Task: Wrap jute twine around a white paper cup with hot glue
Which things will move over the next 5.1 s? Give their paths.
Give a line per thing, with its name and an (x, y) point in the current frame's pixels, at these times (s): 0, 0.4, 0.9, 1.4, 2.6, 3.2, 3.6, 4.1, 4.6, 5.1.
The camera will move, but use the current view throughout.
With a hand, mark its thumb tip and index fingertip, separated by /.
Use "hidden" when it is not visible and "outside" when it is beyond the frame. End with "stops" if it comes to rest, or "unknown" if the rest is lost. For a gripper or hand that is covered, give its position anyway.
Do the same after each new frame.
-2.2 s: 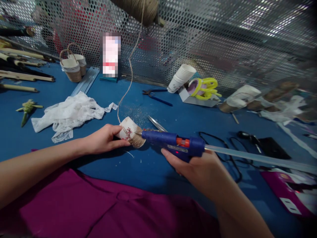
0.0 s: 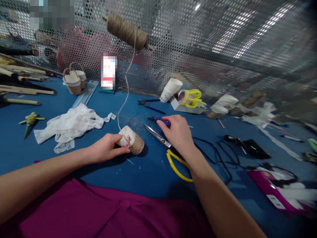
white paper cup partly wrapped in twine: (131, 140) (128, 137) (134, 145) (135, 146) (134, 147) (128, 147) (129, 147) (133, 144) (133, 143) (131, 139)
blue hot glue gun: (163, 122) (165, 125) (165, 125) (165, 125) (165, 125) (165, 125) (165, 125) (165, 125) (172, 113) (176, 142)
jute twine strand: (128, 91) (129, 93) (130, 101) (131, 101) (137, 100) (134, 98) (135, 98) (130, 93) stops
left hand: (129, 150)/(128, 149) (130, 150)/(126, 151) (132, 157)/(132, 154) (133, 159)/(134, 155) (135, 161)/(136, 153) (134, 154)/(133, 152) (134, 155)/(133, 154) (133, 150)/(135, 149) (132, 150)/(133, 150) (131, 147)/(132, 144)
right hand: (157, 123)/(158, 122) (130, 139)/(132, 141) (142, 131)/(142, 134) (141, 133)/(141, 137) (140, 136)/(143, 139) (134, 144)/(136, 146) (135, 142)/(138, 144) (158, 121)/(160, 121) (172, 124)/(173, 118) (163, 148)/(161, 154)

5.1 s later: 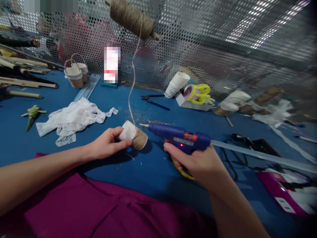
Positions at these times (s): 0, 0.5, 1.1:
blue hot glue gun: (182, 138) (172, 145) (171, 147)
right hand: (167, 145)/(165, 150) (170, 154)/(156, 153) (177, 156)/(156, 156)

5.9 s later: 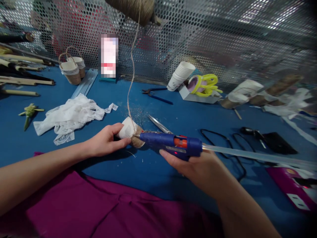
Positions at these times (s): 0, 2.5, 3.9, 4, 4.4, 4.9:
white paper cup partly wrapped in twine: (131, 132) (133, 135) (132, 131) (132, 132) (134, 136) (137, 139)
blue hot glue gun: (173, 143) (181, 137) (171, 113) (174, 117) stops
jute twine strand: (133, 79) (133, 79) (133, 79) (133, 79) (135, 78) (147, 82)
left hand: (131, 140)/(134, 135) (129, 145)/(132, 147) (130, 140)/(133, 138) (131, 141)/(133, 139) (131, 144)/(134, 141) (134, 148)/(135, 145)
right hand: (164, 153)/(159, 157) (168, 147)/(170, 158) (169, 111)/(174, 117) (162, 111)/(167, 114) (131, 125)/(135, 127) (142, 124)/(146, 127)

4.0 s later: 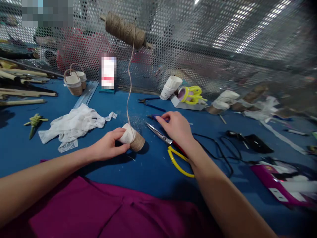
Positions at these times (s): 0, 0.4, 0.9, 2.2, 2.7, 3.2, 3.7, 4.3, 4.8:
white paper cup partly wrapped in twine: (132, 138) (134, 141) (136, 143) (137, 143) (132, 145) (129, 147) (133, 147) (134, 148) (140, 165)
jute twine strand: (131, 89) (133, 91) (143, 94) (142, 91) (138, 92) (135, 93) (134, 93) (131, 92) (131, 95)
left hand: (131, 145)/(133, 144) (132, 148)/(133, 145) (134, 152)/(135, 149) (134, 154)/(136, 152) (135, 150)/(135, 146) (132, 148)/(131, 148) (135, 152)/(137, 148) (135, 155)/(137, 151) (137, 171)/(141, 169)
right hand: (157, 118)/(161, 120) (131, 131)/(134, 133) (140, 129)/(144, 132) (142, 129)/(144, 135) (137, 135)/(138, 139) (133, 139)/(132, 142) (135, 106)/(131, 110) (136, 115)/(127, 116) (144, 151)/(138, 159)

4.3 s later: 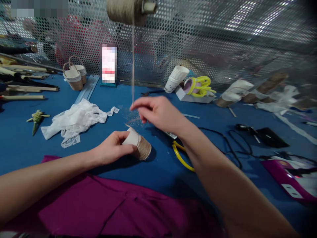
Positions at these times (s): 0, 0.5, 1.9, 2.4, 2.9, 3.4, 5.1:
white paper cup partly wrapped in twine: (137, 144) (143, 162) (138, 136) (139, 135) (138, 134) (138, 132) (134, 133)
blue hot glue gun: (171, 117) (171, 117) (171, 117) (171, 117) (171, 117) (171, 117) (172, 136)
jute twine strand: (133, 85) (133, 88) (129, 90) (129, 90) (130, 90) (130, 90) (133, 85)
left hand: (138, 151)/(140, 147) (140, 167)/(145, 165) (121, 118)/(124, 122) (125, 120)/(124, 125) (121, 117)/(118, 124) (131, 123)/(130, 126) (135, 140)/(134, 134)
right hand: (139, 109)/(129, 111) (147, 147)/(141, 155) (142, 138)/(140, 128) (142, 137)/(141, 126) (140, 140)/(140, 126) (140, 140)/(141, 124) (165, 147)/(159, 146)

